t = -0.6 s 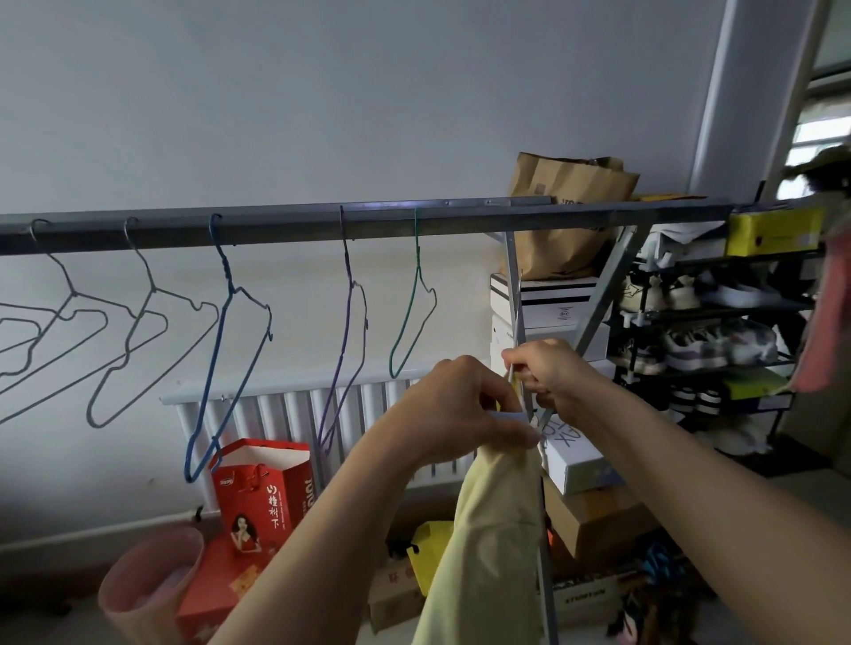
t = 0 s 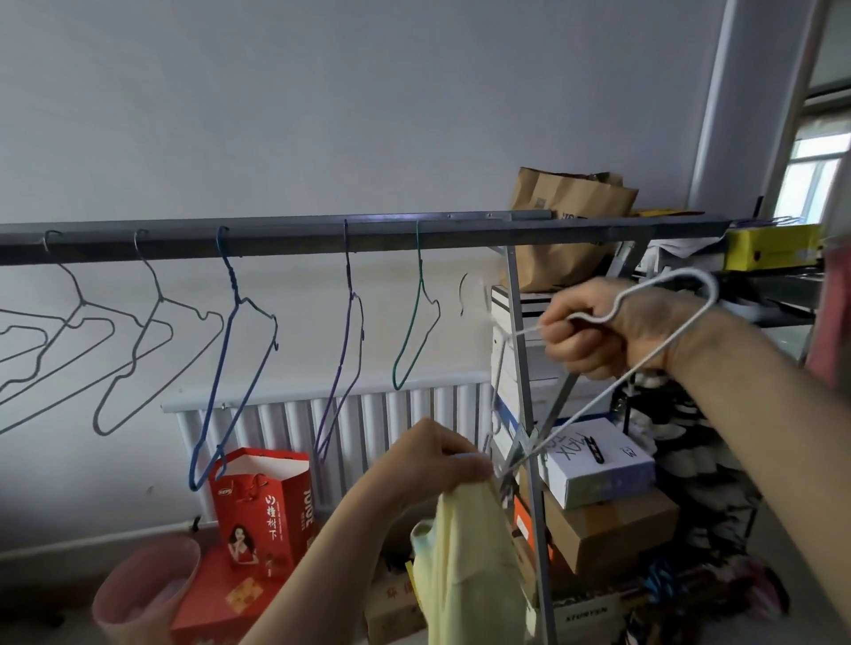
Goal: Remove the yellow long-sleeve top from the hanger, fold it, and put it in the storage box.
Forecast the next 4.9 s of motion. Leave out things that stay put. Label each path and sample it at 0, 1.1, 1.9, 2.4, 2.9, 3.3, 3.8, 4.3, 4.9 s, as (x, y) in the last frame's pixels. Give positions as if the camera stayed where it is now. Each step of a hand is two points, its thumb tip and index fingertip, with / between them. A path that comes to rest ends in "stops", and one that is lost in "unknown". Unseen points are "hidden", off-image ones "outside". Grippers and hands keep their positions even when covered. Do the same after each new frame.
yellow long-sleeve top: (468, 565) (432, 509) (320, 593) outside outside outside outside outside outside
white wire hanger: (592, 359) (491, 303) (366, 357) stops
left hand: (495, 463)/(489, 481) (437, 403)/(443, 416) (284, 505)/(283, 502) (128, 520)/(88, 568) (59, 514)/(55, 555) (86, 532)/(99, 556) (72, 586)/(57, 479) (102, 551)/(78, 549) outside
right hand: (542, 319)/(575, 318) (480, 305)/(490, 313) (291, 427)/(320, 455) (290, 457)/(286, 469) (256, 465)/(274, 489) (107, 519)/(121, 518) (76, 555)/(56, 555) (89, 570)/(83, 548) (185, 509)/(169, 547)

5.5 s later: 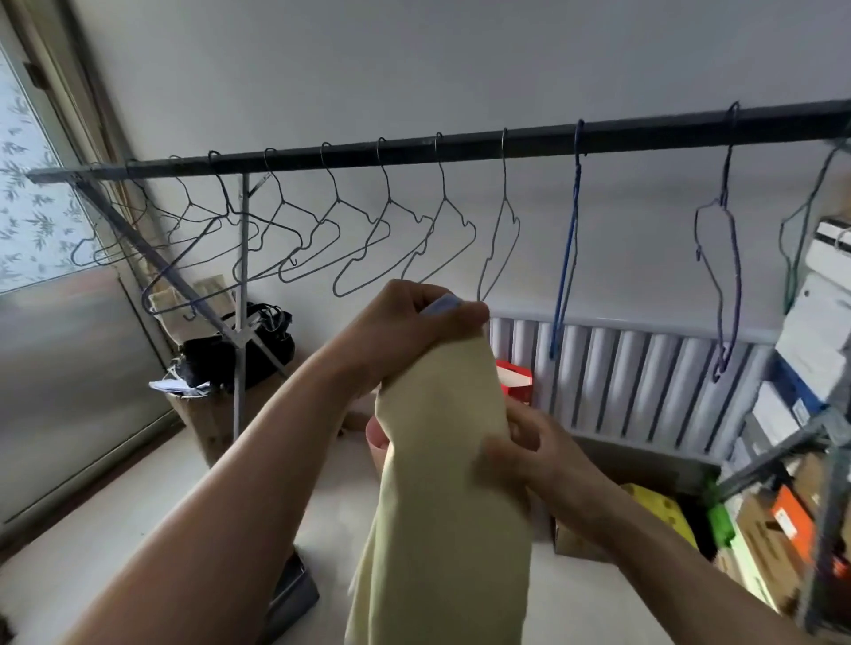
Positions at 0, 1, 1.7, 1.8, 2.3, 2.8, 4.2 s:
yellow long-sleeve top: (445, 492) (413, 514) (431, 476) (437, 483) (385, 426) (228, 473) (87, 463)
left hand: (488, 305)/(468, 336) (400, 398)/(367, 344) (395, 387)/(399, 388) (409, 385)/(401, 388) (363, 434)/(384, 453) (199, 451)/(219, 474) (65, 445)/(69, 464)
right hand: (465, 437)/(457, 409) (400, 467)/(393, 367) (464, 401)/(441, 386) (437, 413)/(441, 393) (389, 391)/(398, 386) (236, 492)/(246, 476) (101, 434)/(101, 445)

